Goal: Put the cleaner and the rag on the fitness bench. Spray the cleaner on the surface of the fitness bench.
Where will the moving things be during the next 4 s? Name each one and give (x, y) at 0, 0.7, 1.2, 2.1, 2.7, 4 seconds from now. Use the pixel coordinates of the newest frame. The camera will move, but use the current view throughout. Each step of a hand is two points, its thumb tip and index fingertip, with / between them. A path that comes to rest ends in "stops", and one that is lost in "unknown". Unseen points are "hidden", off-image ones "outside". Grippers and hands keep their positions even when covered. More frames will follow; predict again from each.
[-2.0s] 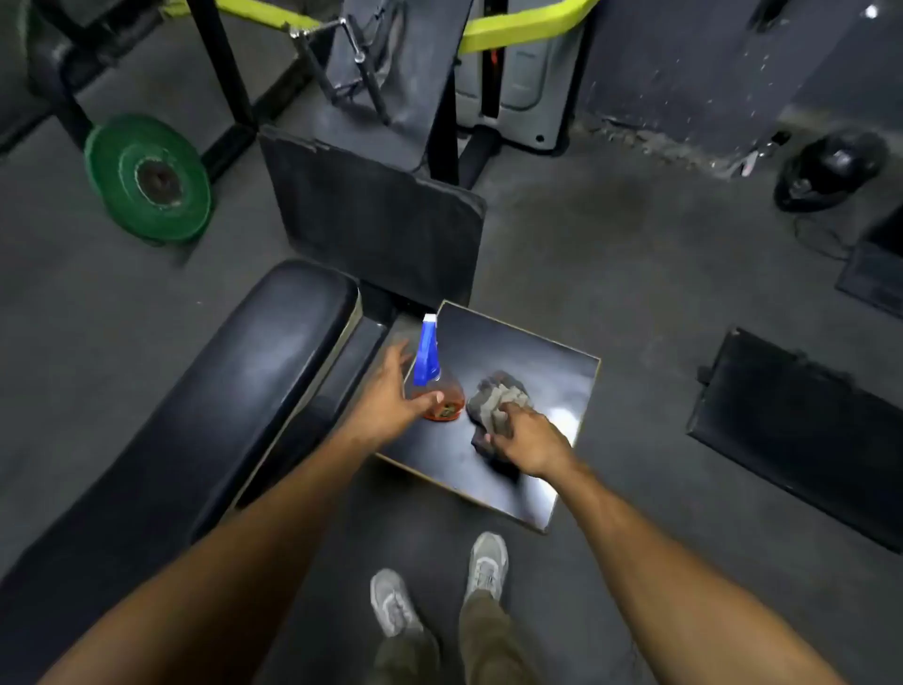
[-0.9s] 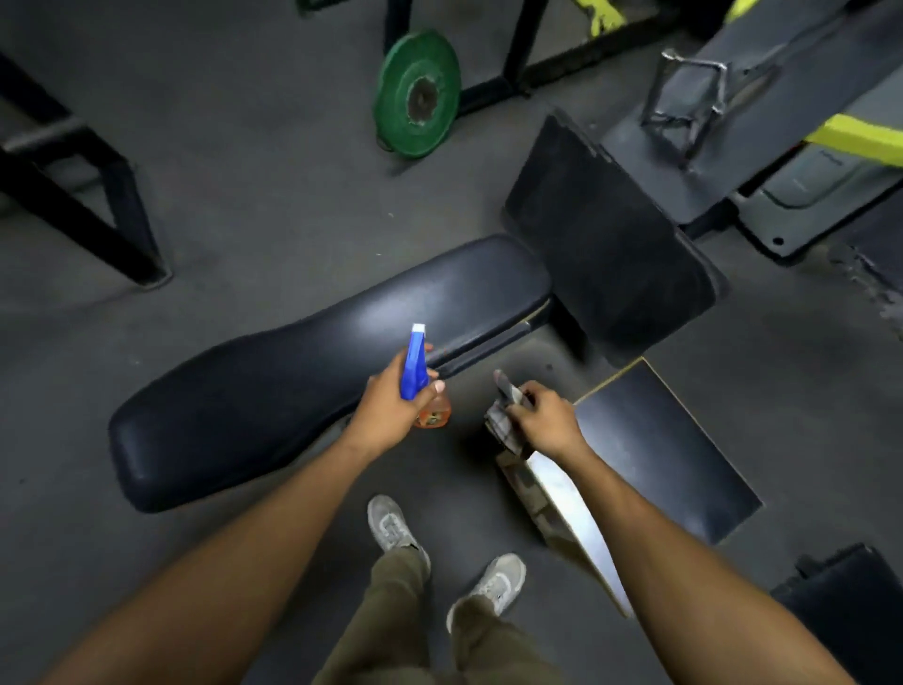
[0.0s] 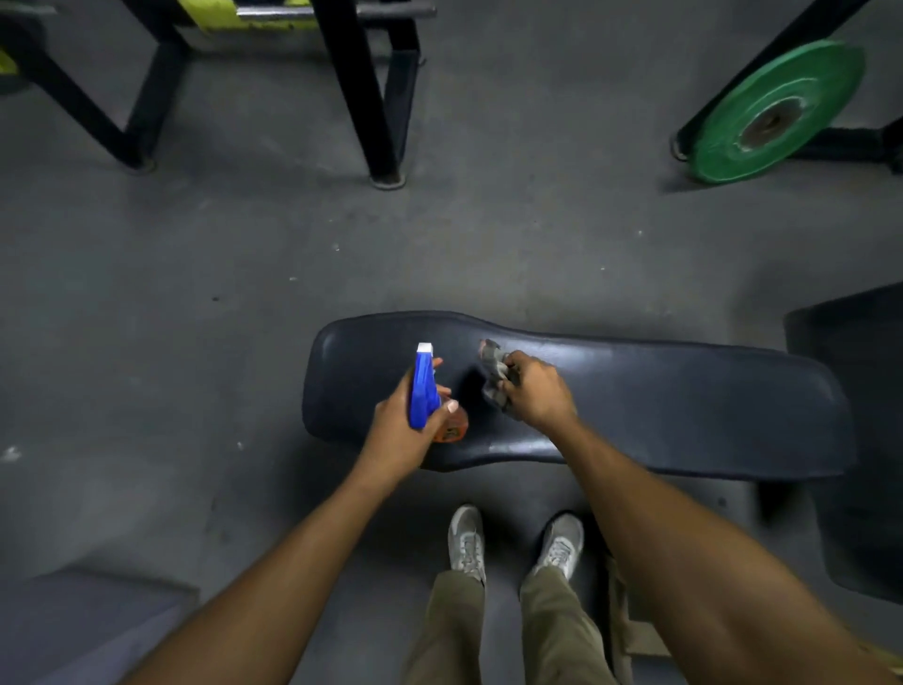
orange spray bottle with blue nozzle: (435, 405) (491, 386) (696, 447) (804, 520) (750, 475) (696, 505)
gray-green plaid rag: (494, 374) (475, 374) (463, 374) stops
left hand: (451, 406)/(439, 362) (510, 387)/(503, 337) (710, 456)/(704, 393) (696, 435)/(693, 387) (669, 454)/(675, 388) (666, 453)/(676, 389)
right hand: (500, 382)/(502, 374) (504, 413)/(509, 367) (695, 446)/(725, 402) (836, 476)/(838, 478) (786, 431)/(776, 445) (713, 475)/(716, 492)

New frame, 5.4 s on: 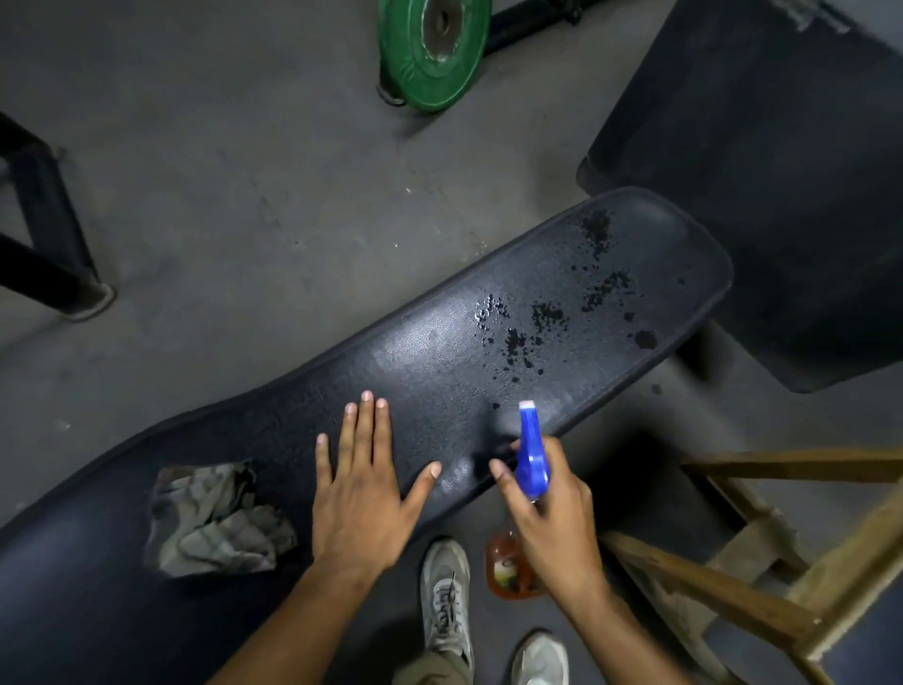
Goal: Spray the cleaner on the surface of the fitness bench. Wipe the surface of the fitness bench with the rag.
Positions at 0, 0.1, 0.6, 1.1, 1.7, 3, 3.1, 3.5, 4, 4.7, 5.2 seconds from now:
orange spray bottle with blue nozzle: (522, 511) (534, 514) (521, 591) (547, 591) (359, 576) outside outside (24, 607) stops
gray-green plaid rag: (216, 520) (216, 520) (216, 520) (216, 520) (216, 520) (216, 520) (216, 520) (173, 529) (273, 542) (539, 452) (557, 374)
left hand: (430, 461)/(374, 405) (429, 464)/(374, 406) (414, 498)/(356, 436) (412, 515)/(349, 456) (356, 621)/(292, 550) outside outside outside outside/(174, 669) (527, 477)/(518, 447) (511, 341)/(510, 323)
right hand: (495, 469)/(517, 460) (512, 465)/(533, 462) (473, 563)/(497, 555) (509, 575)/(537, 550) (279, 602)/(303, 541) outside outside (66, 642)/(81, 540) (234, 578)/(213, 559) (594, 369)/(488, 421) (647, 339)/(611, 314)

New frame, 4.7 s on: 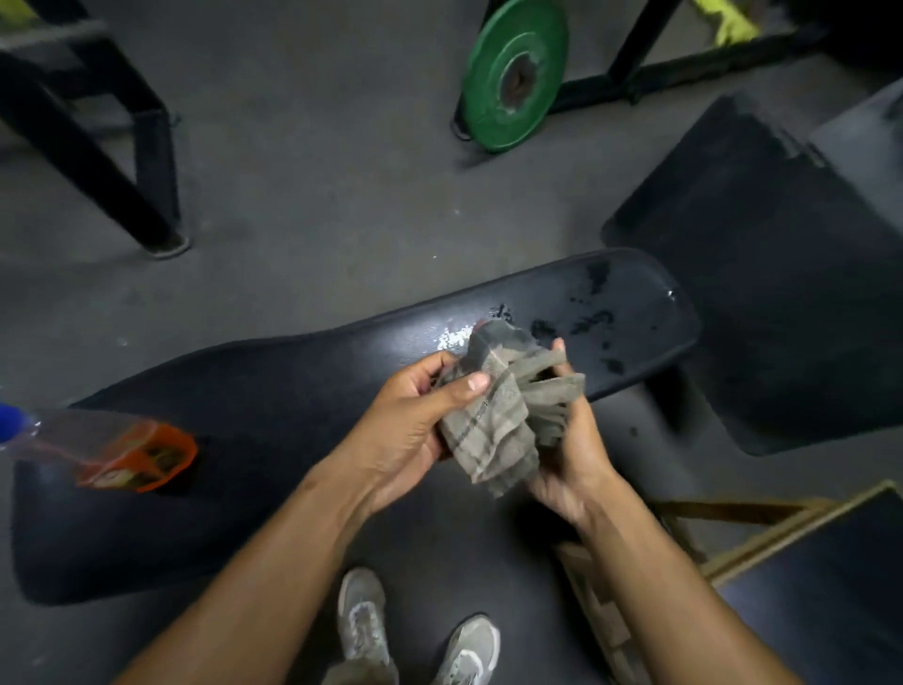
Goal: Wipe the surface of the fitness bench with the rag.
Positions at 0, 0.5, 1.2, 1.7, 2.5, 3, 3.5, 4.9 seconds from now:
gray-green plaid rag: (505, 405) (535, 360) (542, 336) (592, 363) (633, 321) (649, 294) (648, 292) (618, 289)
left hand: (489, 385)/(489, 376) (501, 318)/(503, 310) (504, 297)/(517, 297) (566, 371)/(569, 325) (563, 291)/(550, 257) (567, 294)/(553, 260) (564, 294)/(551, 260) (512, 301)/(484, 272)
right hand: (546, 343)/(475, 367) (590, 340)/(575, 324) (601, 347)/(589, 326) (632, 361)/(643, 330) (587, 319)/(622, 298) (626, 289)/(641, 267) (647, 276)/(661, 258) (600, 299)/(608, 276)

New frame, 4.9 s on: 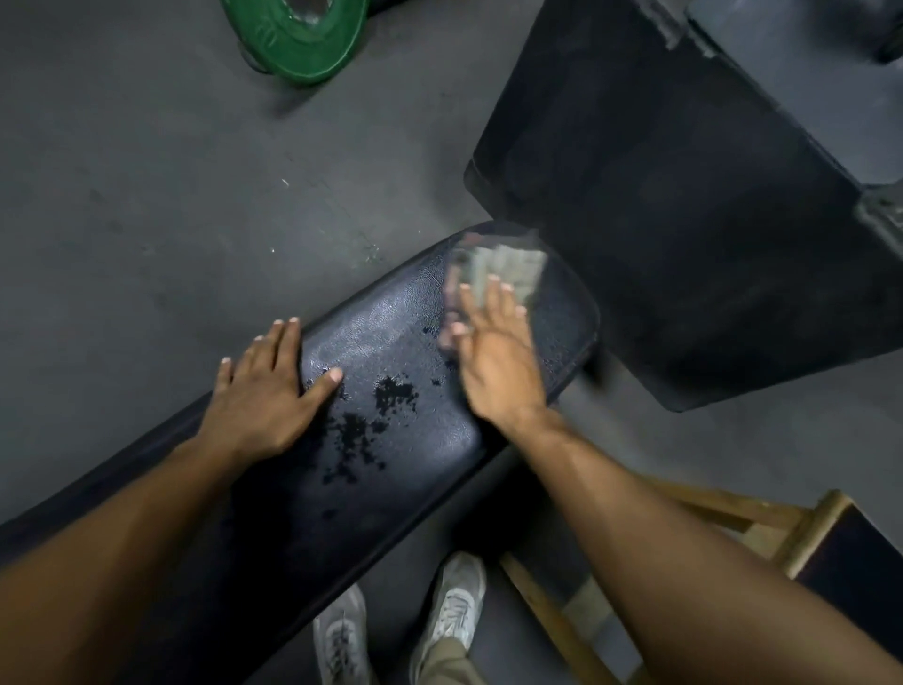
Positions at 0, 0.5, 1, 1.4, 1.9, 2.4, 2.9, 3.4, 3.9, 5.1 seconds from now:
gray-green plaid rag: (491, 287) (518, 312) (373, 297) (356, 308) (421, 285) (459, 386) (391, 464) (318, 446) (315, 357) (325, 325)
left hand: (336, 367)/(292, 316) (334, 369)/(288, 321) (334, 368)/(288, 320) (335, 368)/(289, 321) (335, 367)/(290, 321) (260, 395)/(219, 351) (259, 397)/(223, 361) (241, 412)/(215, 368) (204, 430)/(177, 395) (198, 431)/(175, 398)
right hand: (464, 322)/(471, 280) (496, 353)/(507, 308) (376, 324)/(361, 275) (348, 332)/(335, 289) (401, 322)/(407, 272) (459, 448)/(464, 391) (396, 544)/(384, 476) (302, 530)/(293, 464) (283, 403)/(292, 346) (305, 348)/(306, 304)

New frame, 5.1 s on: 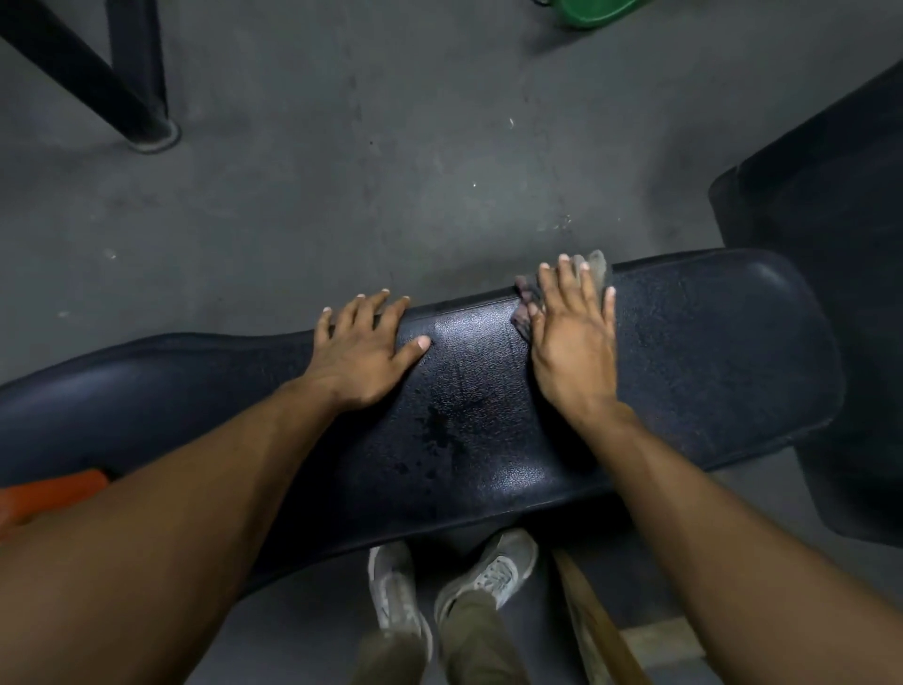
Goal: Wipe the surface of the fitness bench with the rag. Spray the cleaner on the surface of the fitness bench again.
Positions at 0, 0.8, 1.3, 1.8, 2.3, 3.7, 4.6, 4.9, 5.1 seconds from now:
orange spray bottle with blue nozzle: (39, 499) (39, 499) (39, 499) (39, 499) (39, 499) (39, 499) (39, 499) outside (147, 558)
gray-green plaid rag: (562, 290) (454, 411) (425, 407) (390, 456) (512, 468) (630, 393) stops
left hand: (425, 335)/(402, 295) (348, 435)/(312, 376) (323, 435)/(283, 378) (328, 437)/(288, 380) (330, 434)/(289, 377) (493, 480)/(457, 407) outside outside outside/(51, 635)
right hand: (536, 304)/(550, 262) (435, 473)/(443, 401) (411, 470)/(414, 404) (352, 527)/(364, 455) (560, 519)/(570, 466) (533, 464)/(549, 394) outside outside outside

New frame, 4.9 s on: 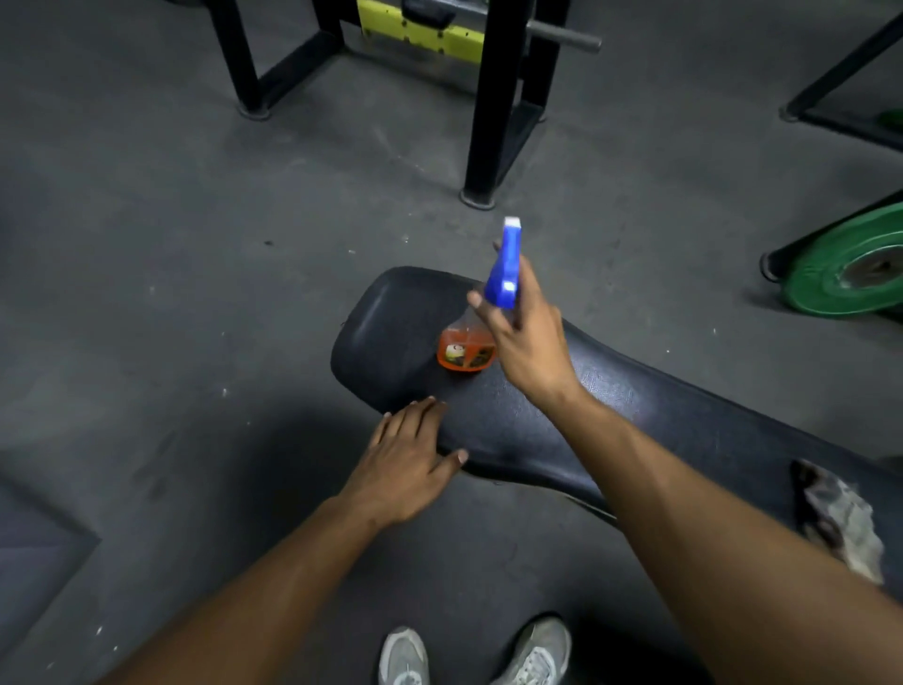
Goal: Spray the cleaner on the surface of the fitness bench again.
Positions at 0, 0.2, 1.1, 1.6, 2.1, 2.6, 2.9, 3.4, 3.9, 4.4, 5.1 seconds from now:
orange spray bottle with blue nozzle: (483, 314) (545, 401) (565, 620) (595, 599) (552, 561) (586, 567) (544, 543) (491, 525) (464, 485) (440, 498) (527, 590)
left hand: (461, 447)/(442, 395) (467, 457)/(451, 406) (497, 477)/(486, 406) (500, 477)/(488, 407) (485, 457)/(462, 396) (463, 451)/(440, 388) (460, 447)/(439, 388) (429, 439)/(403, 383) (414, 444)/(387, 386) (386, 439)/(358, 387) (416, 436)/(389, 381)
right hand: (473, 292)/(494, 249) (550, 365)/(569, 329) (556, 561)/(577, 566) (588, 530)/(609, 542) (539, 496)/(560, 504) (584, 490)/(598, 500) (522, 475)/(544, 488) (449, 471)/(472, 469) (422, 426)/(446, 431) (386, 446)/(410, 441) (489, 533)/(505, 537)

